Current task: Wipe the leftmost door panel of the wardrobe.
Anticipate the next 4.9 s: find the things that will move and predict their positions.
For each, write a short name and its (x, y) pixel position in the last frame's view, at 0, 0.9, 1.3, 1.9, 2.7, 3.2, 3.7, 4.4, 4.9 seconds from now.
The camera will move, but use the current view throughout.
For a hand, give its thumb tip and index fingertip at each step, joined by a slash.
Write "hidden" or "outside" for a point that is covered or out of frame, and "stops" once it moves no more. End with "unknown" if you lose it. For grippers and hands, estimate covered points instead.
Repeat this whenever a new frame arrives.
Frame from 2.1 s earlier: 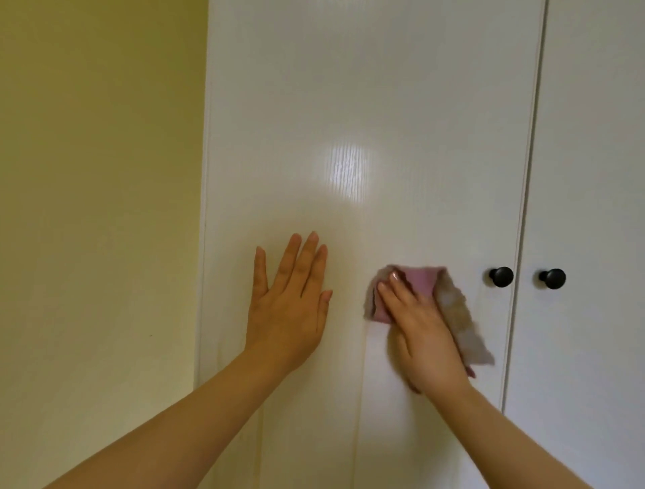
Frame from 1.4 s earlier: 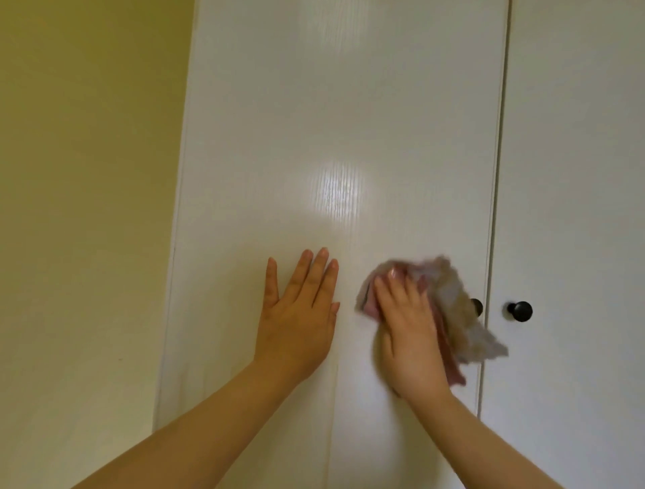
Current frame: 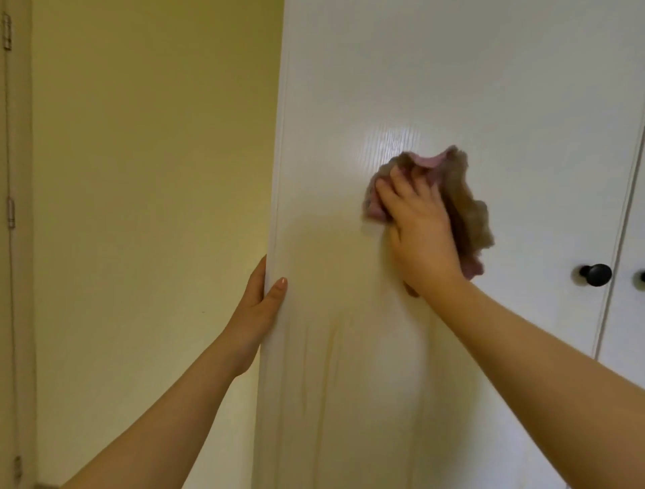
pink and gray cleaning cloth: (438, 207) (323, 335) (324, 339) (358, 325) (368, 350) (397, 299) (458, 337) (502, 314) (571, 392)
left hand: (287, 273)/(280, 247) (271, 318)/(270, 289) (269, 316)/(268, 287) (266, 318)/(265, 290) (265, 319)/(265, 291) (265, 320)/(264, 296) (362, 357)/(355, 307) (388, 360)/(365, 309) (459, 355)/(443, 301)
right hand: (397, 214)/(379, 188) (284, 333)/(265, 330) (290, 348)/(277, 354) (328, 364)/(304, 348) (332, 366)/(323, 374) (365, 324)/(342, 303) (416, 358)/(392, 325) (461, 322)/(445, 283) (523, 391)/(514, 335)

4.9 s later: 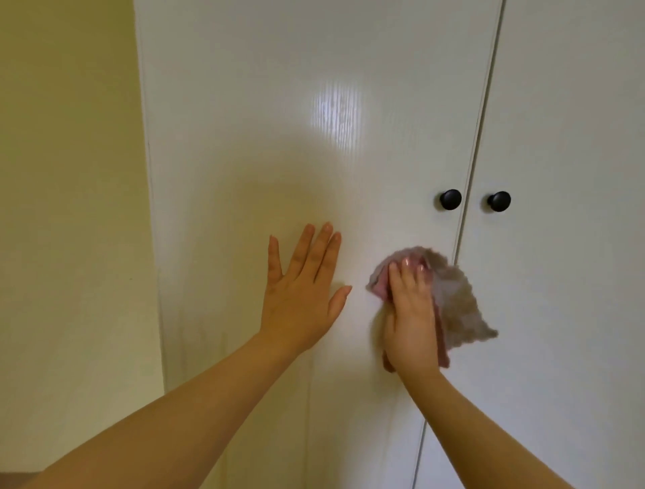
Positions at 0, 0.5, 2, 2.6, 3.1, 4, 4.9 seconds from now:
pink and gray cleaning cloth: (433, 300) (438, 286) (423, 384) (422, 287) (352, 322) (268, 363) (234, 298)
left hand: (342, 279)/(328, 231) (363, 274)/(350, 229) (363, 358)/(357, 313) (334, 344)/(325, 301) (279, 347)/(271, 303) (182, 352)/(156, 307) (135, 371)/(142, 319)
right hand: (399, 305)/(395, 260) (419, 294)/(408, 255) (409, 401)/(396, 363) (407, 298)/(392, 259) (326, 326)/(312, 305) (229, 360)/(231, 366) (202, 333)/(187, 316)

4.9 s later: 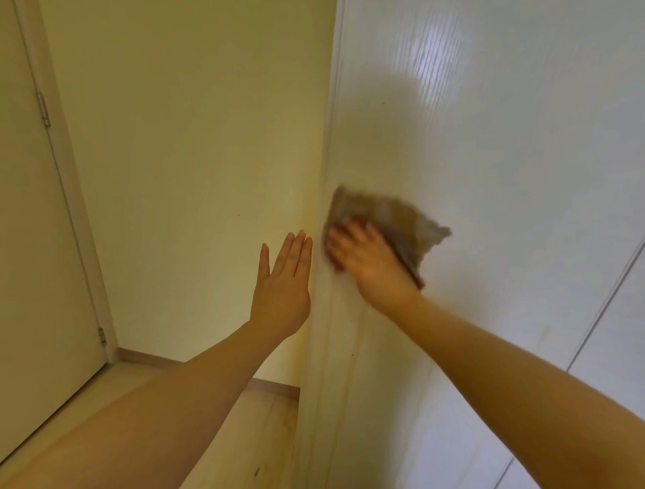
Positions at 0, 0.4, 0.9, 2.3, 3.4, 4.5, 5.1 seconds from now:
pink and gray cleaning cloth: (383, 230) (370, 282) (351, 235) (415, 280) (478, 302) (467, 336) (442, 294)
left hand: (291, 283)/(299, 239) (283, 283)/(290, 243) (277, 284)/(283, 245) (302, 279)/(305, 231) (317, 293)/(334, 242) (366, 281)/(371, 245) (330, 281)/(312, 243)
right hand: (354, 257)/(335, 242) (346, 297)/(326, 290) (337, 253)/(318, 242) (380, 299)/(372, 306) (445, 309)/(423, 291) (444, 341)/(424, 304) (422, 295)/(418, 253)

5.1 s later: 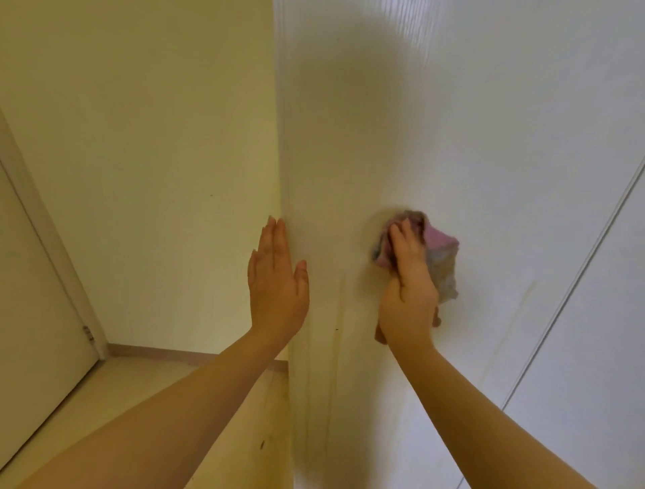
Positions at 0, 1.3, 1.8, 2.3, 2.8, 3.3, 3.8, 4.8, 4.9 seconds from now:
pink and gray cleaning cloth: (421, 260) (384, 258) (385, 264) (398, 258) (370, 313) (358, 259) (342, 300) (448, 291) (446, 320)
left hand: (302, 257)/(278, 217) (307, 279)/(285, 242) (292, 274)/(286, 247) (288, 278)/(289, 254) (286, 279)/(286, 256) (287, 280)/(280, 257) (285, 279)/(282, 255) (367, 300)/(368, 269) (370, 303)/(360, 265)
right hand: (400, 264)/(393, 218) (347, 258)/(345, 224) (355, 262)/(343, 241) (361, 267)/(350, 238) (349, 317)/(335, 299) (337, 263)/(315, 245) (314, 315)/(301, 299) (414, 285)/(403, 256) (408, 312)/(402, 281)

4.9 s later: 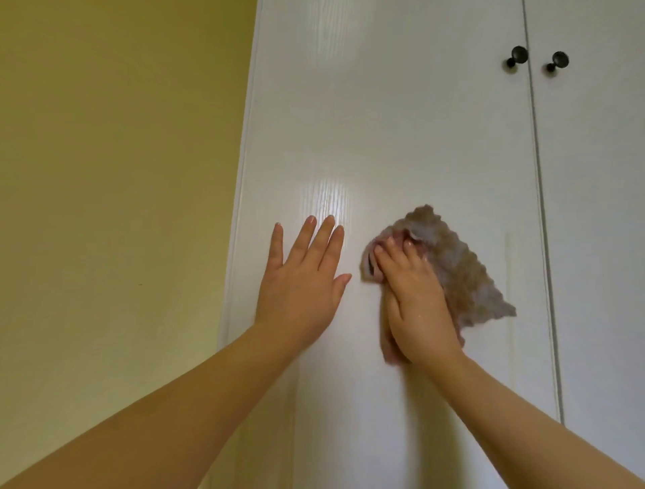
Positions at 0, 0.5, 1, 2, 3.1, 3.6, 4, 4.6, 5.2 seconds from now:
pink and gray cleaning cloth: (438, 274) (427, 322) (481, 248) (433, 288) (288, 325) (212, 346) (234, 343) (256, 290) (254, 338)
left hand: (343, 268)/(327, 229) (341, 271)/(326, 236) (346, 255)/(324, 232) (340, 261)/(326, 237) (294, 279)/(297, 277) (263, 283)/(254, 298) (285, 325)/(275, 319) (281, 315)/(284, 282) (284, 359)/(278, 312)
right hand: (392, 278)/(377, 240) (396, 329)/(377, 297) (446, 235)/(438, 205) (385, 297)/(382, 258) (321, 262)/(305, 254) (345, 277)/(334, 277) (339, 281)/(330, 277) (360, 309)/(349, 286) (345, 316)/(342, 278)

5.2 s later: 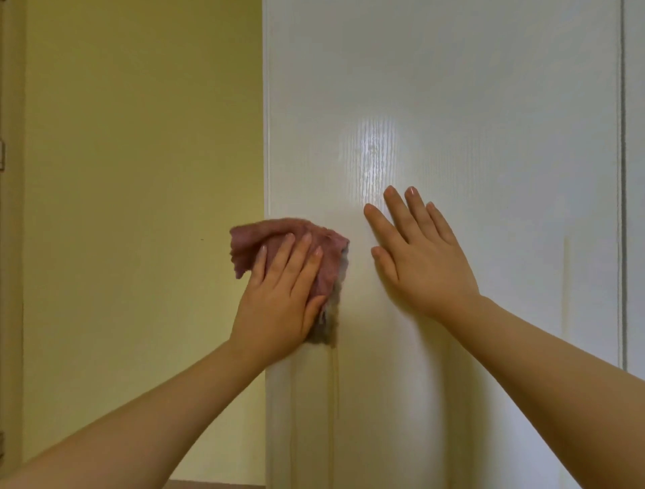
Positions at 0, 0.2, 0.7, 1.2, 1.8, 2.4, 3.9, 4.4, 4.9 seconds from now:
pink and gray cleaning cloth: (294, 267) (276, 186) (290, 263) (320, 323) (330, 256) (391, 288) (494, 207) (523, 313) (525, 289)
left hand: (322, 284)/(314, 243) (312, 195)/(296, 158) (320, 272)/(305, 232) (356, 342)/(359, 297) (373, 272)/(366, 229) (418, 300)/(431, 260) (541, 234)/(535, 191) (571, 363)/(581, 318) (549, 315)/(574, 279)
right hand: (379, 243)/(375, 208) (376, 244)/(370, 207) (441, 216)/(425, 178) (489, 274)/(466, 246) (515, 311)/(499, 268) (521, 307)/(500, 256) (592, 368)/(605, 290) (636, 362)/(620, 292) outside/(633, 305)

